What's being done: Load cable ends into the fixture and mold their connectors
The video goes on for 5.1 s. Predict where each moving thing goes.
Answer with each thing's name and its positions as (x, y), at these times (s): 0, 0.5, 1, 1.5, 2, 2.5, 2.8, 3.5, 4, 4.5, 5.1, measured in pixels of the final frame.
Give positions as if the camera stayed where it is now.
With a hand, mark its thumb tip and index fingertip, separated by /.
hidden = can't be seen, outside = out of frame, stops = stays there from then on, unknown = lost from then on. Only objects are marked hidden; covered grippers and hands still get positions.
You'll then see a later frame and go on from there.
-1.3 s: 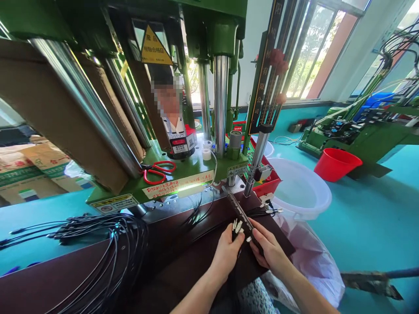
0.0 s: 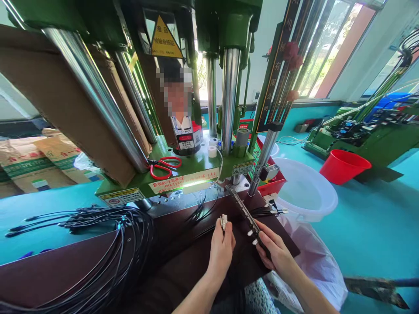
metal fixture bar: (244, 210) (240, 218) (241, 214) (236, 217) (241, 220) (237, 223) (236, 222) (234, 226) (242, 217) (236, 225) (235, 223)
bunch of black cables with metal plugs: (226, 253) (234, 260) (230, 259) (232, 258) (236, 260) (235, 258) (234, 258) (235, 263) (235, 262) (226, 273) (229, 262)
left hand: (232, 221)/(232, 230) (245, 228)/(242, 242) (232, 218)/(234, 230) (236, 222)/(233, 237) (230, 224)/(231, 240) (228, 227)/(226, 243) (228, 228)/(223, 243) (226, 228)/(227, 244) unknown
right hand: (258, 230)/(251, 220) (257, 234)/(246, 224) (257, 232)/(248, 221) (254, 234)/(244, 225) (258, 233)/(248, 225) (257, 235)/(246, 227) (257, 234)/(245, 228) (255, 239)/(244, 230) (258, 228)/(251, 220) (258, 238)/(248, 228) (256, 236)/(246, 228)

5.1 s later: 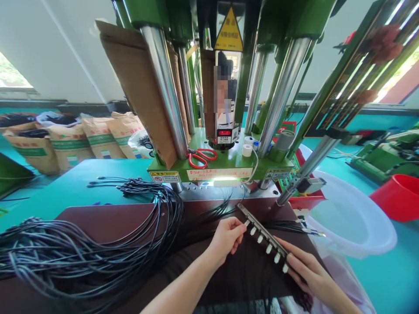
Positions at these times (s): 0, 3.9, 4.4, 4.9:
metal fixture bar: (263, 231) (238, 217) stops
bunch of black cables with metal plugs: (252, 269) (246, 227) stops
bunch of black cables with molded ends: (219, 211) (227, 198) (229, 196) (234, 201)
left hand: (249, 225)/(244, 231) (235, 183)/(235, 178) (235, 178)/(234, 178) (233, 182)/(237, 185)
right hand: (287, 253)/(273, 240) (261, 194)/(256, 192) unknown

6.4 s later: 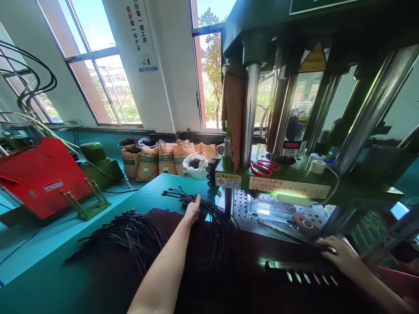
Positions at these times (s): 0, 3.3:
metal fixture bar: (301, 266) (277, 225)
bunch of black cables with metal plugs: (311, 286) (280, 242)
left hand: (200, 192)/(201, 205) (262, 207)/(261, 208)
right hand: (323, 249)/(317, 243) (290, 212)/(287, 214)

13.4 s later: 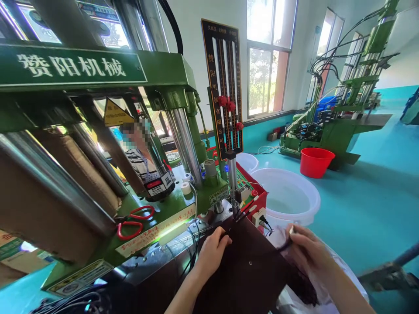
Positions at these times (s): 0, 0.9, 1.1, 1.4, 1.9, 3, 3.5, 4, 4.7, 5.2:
metal fixture bar: hidden hidden hidden hidden hidden hidden hidden hidden (203, 230) (213, 240)
bunch of black cables with metal plugs: (275, 250) (275, 258) (275, 257) (273, 268) (267, 260) (254, 280) (247, 277) (242, 272) (222, 271) (216, 284)
left hand: (229, 236)/(229, 241) (240, 251)/(240, 263) (244, 246)/(241, 256) (242, 245)/(242, 257) (257, 261)/(260, 274) unknown
right hand: (290, 231)/(289, 239) (283, 229)/(282, 240) (281, 230)/(285, 245) (270, 247)/(266, 243) (267, 253)/(256, 244) (249, 250)/(236, 238) (237, 253)/(223, 258) (223, 257)/(220, 265) (209, 243)/(201, 245) (229, 245)/(225, 244)

